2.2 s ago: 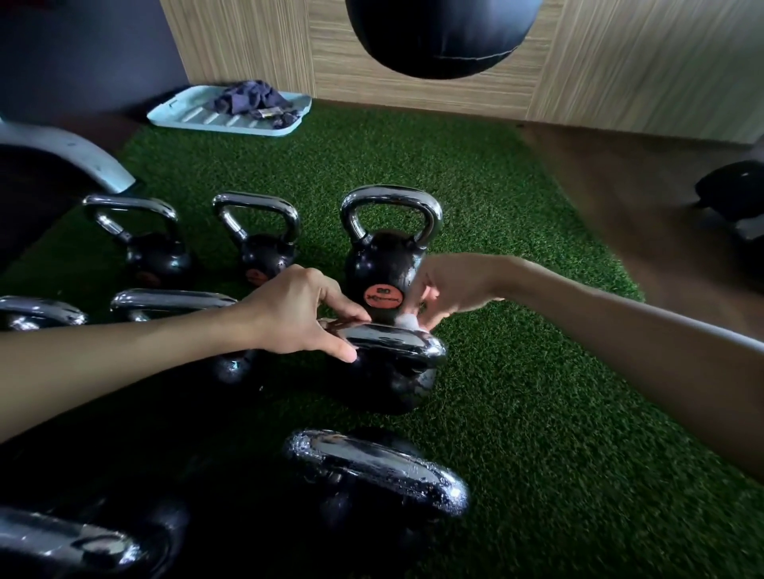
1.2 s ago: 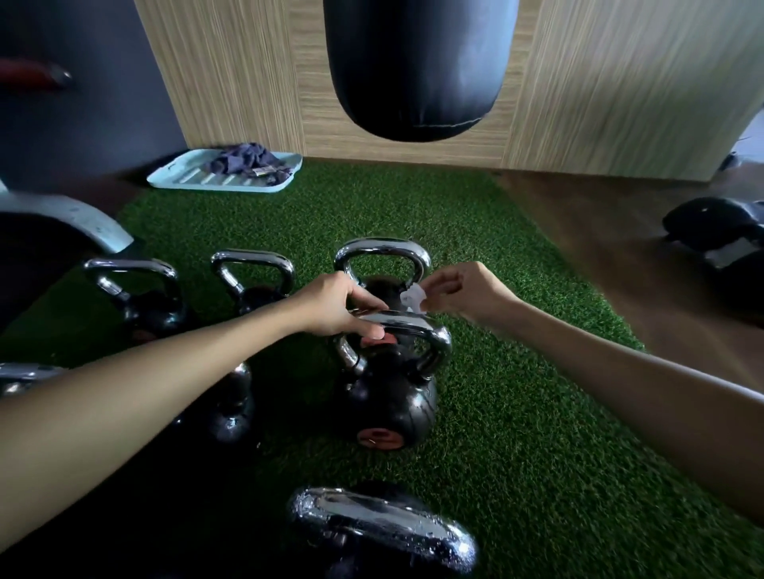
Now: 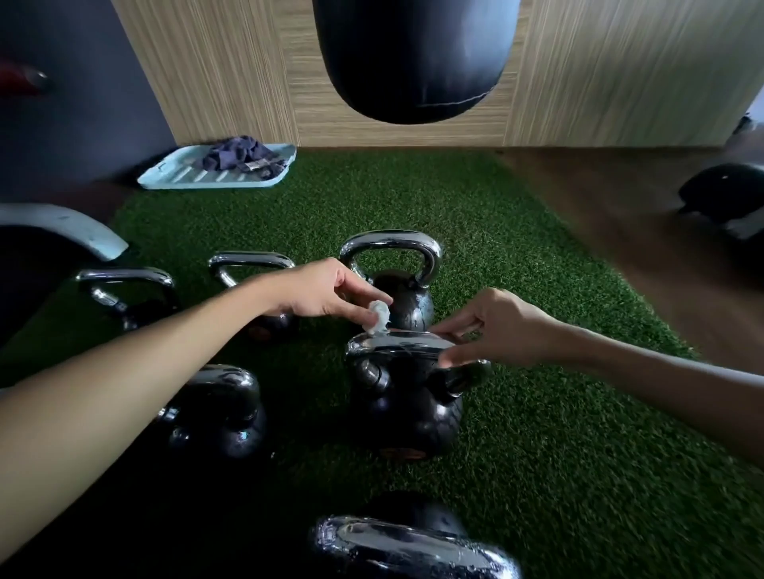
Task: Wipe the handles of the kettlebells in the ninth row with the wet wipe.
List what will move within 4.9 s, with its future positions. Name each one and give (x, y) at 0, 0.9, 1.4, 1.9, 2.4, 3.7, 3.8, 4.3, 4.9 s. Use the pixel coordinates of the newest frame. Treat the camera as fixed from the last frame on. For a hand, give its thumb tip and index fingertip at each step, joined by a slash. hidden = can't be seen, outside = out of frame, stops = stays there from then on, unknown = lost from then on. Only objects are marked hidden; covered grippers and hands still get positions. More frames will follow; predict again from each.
white wet wipe: (378, 315) (380, 366) (376, 367) (355, 371) (357, 385) (378, 293) (384, 309) (372, 362) (363, 343)
left hand: (379, 321)/(391, 302) (371, 376)/(387, 367) (362, 378)/(386, 371) (360, 361)/(377, 361) (368, 383)/(386, 378) (372, 316)/(376, 263) (352, 326)/(369, 274) (352, 339)/(362, 306) (354, 325)/(363, 295)
right hand: (444, 361)/(432, 335) (473, 415)/(456, 372) (474, 420)/(457, 379) (465, 398)/(451, 362) (474, 419)/(460, 383) (374, 310)/(379, 312) (386, 327)/(392, 326) (374, 364)/(380, 364) (369, 342)/(367, 340)

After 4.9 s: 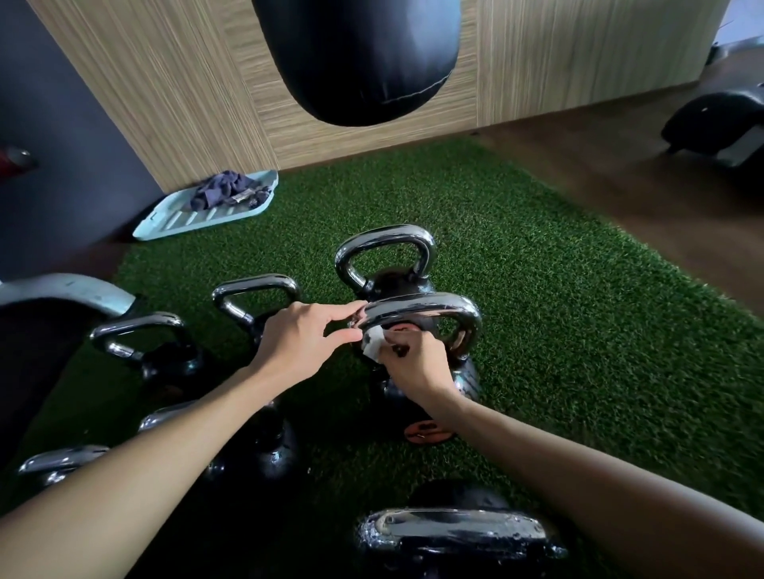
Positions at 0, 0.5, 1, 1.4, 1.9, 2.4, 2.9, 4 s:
white wet wipe: (374, 343) (374, 331) (403, 350) (398, 332) (435, 328) (445, 337) (443, 339) (500, 500)
left hand: (360, 325)/(363, 295) (361, 325)/(363, 296) (374, 320)/(376, 308) (370, 322)/(373, 318) (372, 321)/(377, 313) (369, 322)/(373, 315) (368, 322)/(371, 315) (422, 562)/(435, 504)
right hand: (379, 340)/(377, 339) (374, 339)/(372, 340) (398, 365)/(403, 358) (383, 333)/(392, 328) (431, 327)/(428, 330) (450, 338)/(450, 342) (449, 343)/(448, 343) (513, 505)/(503, 490)

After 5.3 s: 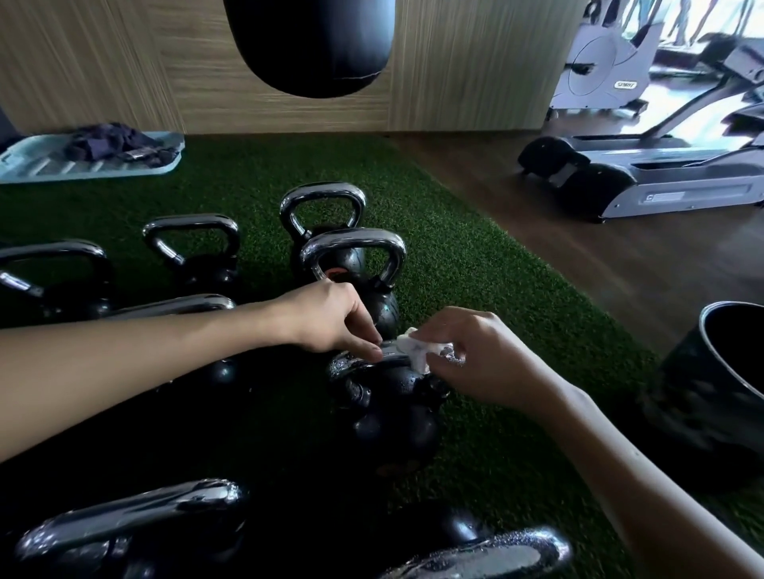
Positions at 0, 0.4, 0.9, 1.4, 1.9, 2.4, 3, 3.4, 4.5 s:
white wet wipe: (419, 351) (435, 353) (463, 357) (424, 352) (417, 381) (466, 321) (419, 285) (396, 296) (410, 343)
left hand: (384, 359)/(379, 343) (385, 356)/(379, 342) (414, 368)/(412, 334) (360, 375)/(363, 335) (333, 374)/(335, 338) (427, 372)/(420, 330) (422, 309)/(417, 272) (398, 307)/(398, 289) (416, 351)/(412, 332)
right hand: (420, 353)/(408, 342) (439, 340)/(428, 327) (468, 345)/(456, 332) (422, 353)/(414, 332) (414, 374)/(411, 363) (476, 323)/(467, 318) (430, 285)/(421, 288) (423, 327)/(423, 293) (482, 358)/(467, 336)

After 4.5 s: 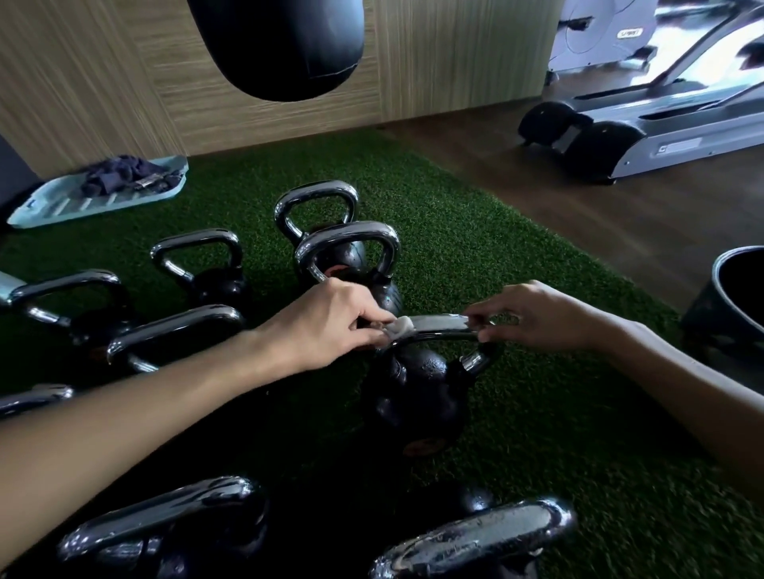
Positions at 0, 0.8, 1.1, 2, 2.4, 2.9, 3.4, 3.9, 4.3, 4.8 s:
white wet wipe: (399, 328) (369, 357) (374, 352) (401, 322) (468, 310) (457, 297) (448, 327) (443, 303) (414, 287) (368, 308)
left hand: (403, 335)/(402, 317) (378, 353)/(388, 356) (385, 351)/(391, 348) (403, 330)/(399, 306) (410, 348)/(411, 311) (407, 302)/(401, 287) (407, 287)/(396, 278) (381, 294)/(395, 282) (361, 287)/(381, 279) (367, 287)/(389, 279)
right hand: (477, 335)/(461, 316) (482, 333)/(465, 309) (484, 329)/(473, 318) (410, 323)/(400, 312) (489, 308)/(490, 302) (460, 303)/(471, 293) (444, 329)/(455, 321) (443, 301)/(450, 293) (410, 286)/(419, 276) (359, 300)/(372, 295)

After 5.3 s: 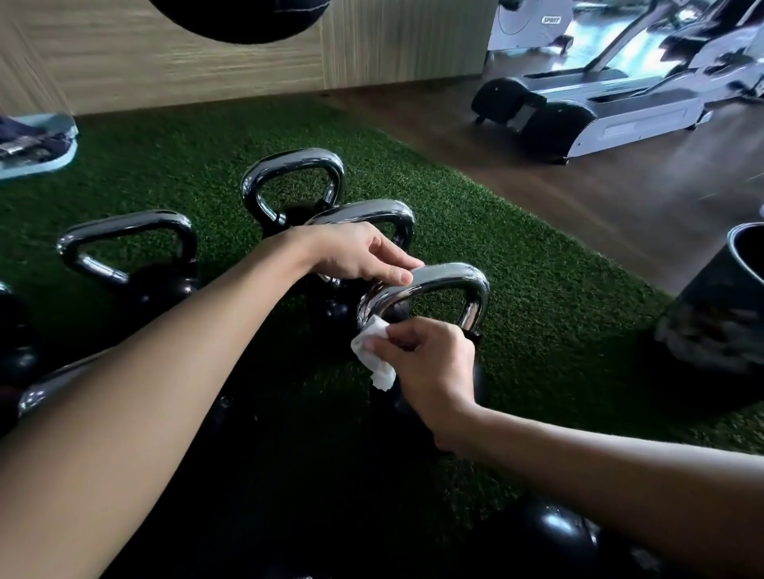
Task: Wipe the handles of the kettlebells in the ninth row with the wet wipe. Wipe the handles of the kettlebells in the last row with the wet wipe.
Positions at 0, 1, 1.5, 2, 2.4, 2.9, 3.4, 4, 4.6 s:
white wet wipe: (374, 351) (549, 302) (533, 280) (539, 347) (545, 381) (563, 409) (547, 398) (504, 283) (497, 284)
left hand: (408, 283)/(419, 269) (482, 361)/(488, 319) (512, 368)/(480, 308) (526, 411)/(500, 353) (544, 446)/(519, 386) (593, 491)/(564, 427) (586, 481)/(560, 420) (528, 348)/(489, 303) (503, 282)/(486, 243)
right hand: (366, 339)/(382, 334) (546, 295)/(544, 282) (533, 271)/(527, 259) (537, 344)/(518, 340) (556, 377)/(524, 374) (570, 399)/(546, 397) (547, 390)/(527, 389) (517, 283)/(509, 278) (514, 282)/(486, 283)

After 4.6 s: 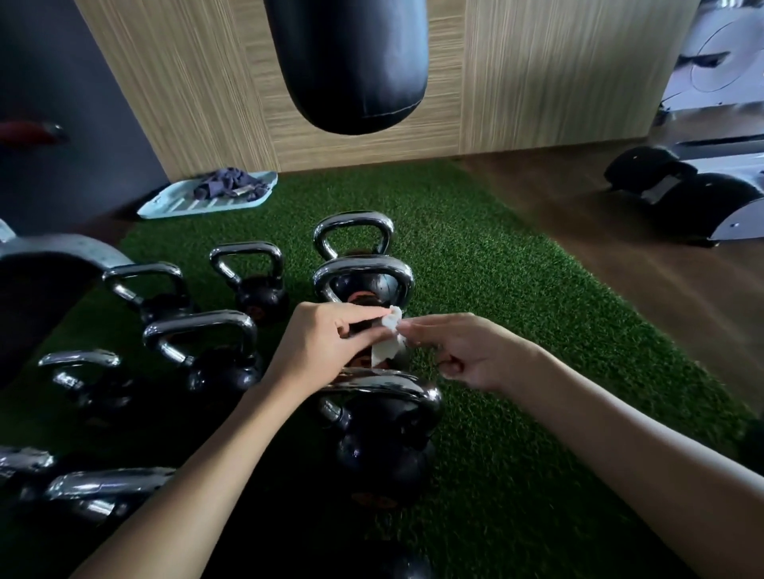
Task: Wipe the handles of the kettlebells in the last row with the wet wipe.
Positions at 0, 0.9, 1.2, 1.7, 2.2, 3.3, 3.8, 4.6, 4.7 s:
white wet wipe: (389, 334) (343, 424) (382, 484) (340, 445) (323, 454) (347, 332) (357, 429) (346, 416) (344, 412)
left hand: (386, 332)/(383, 299) (350, 427)/(371, 405) (393, 484)/(409, 470) (352, 452)/(375, 440) (327, 465)/(342, 459) (335, 331)/(343, 327) (310, 383)/(312, 361) (310, 392)/(321, 361) (312, 392)/(324, 357)
right hand: (401, 335)/(397, 333) (435, 493)/(420, 434) (452, 553)/(432, 488) (437, 503)/(428, 446) (447, 541)/(430, 473) (354, 364)/(370, 308) (365, 436)/(368, 436) (345, 409)/(351, 415) (339, 415)/(344, 415)

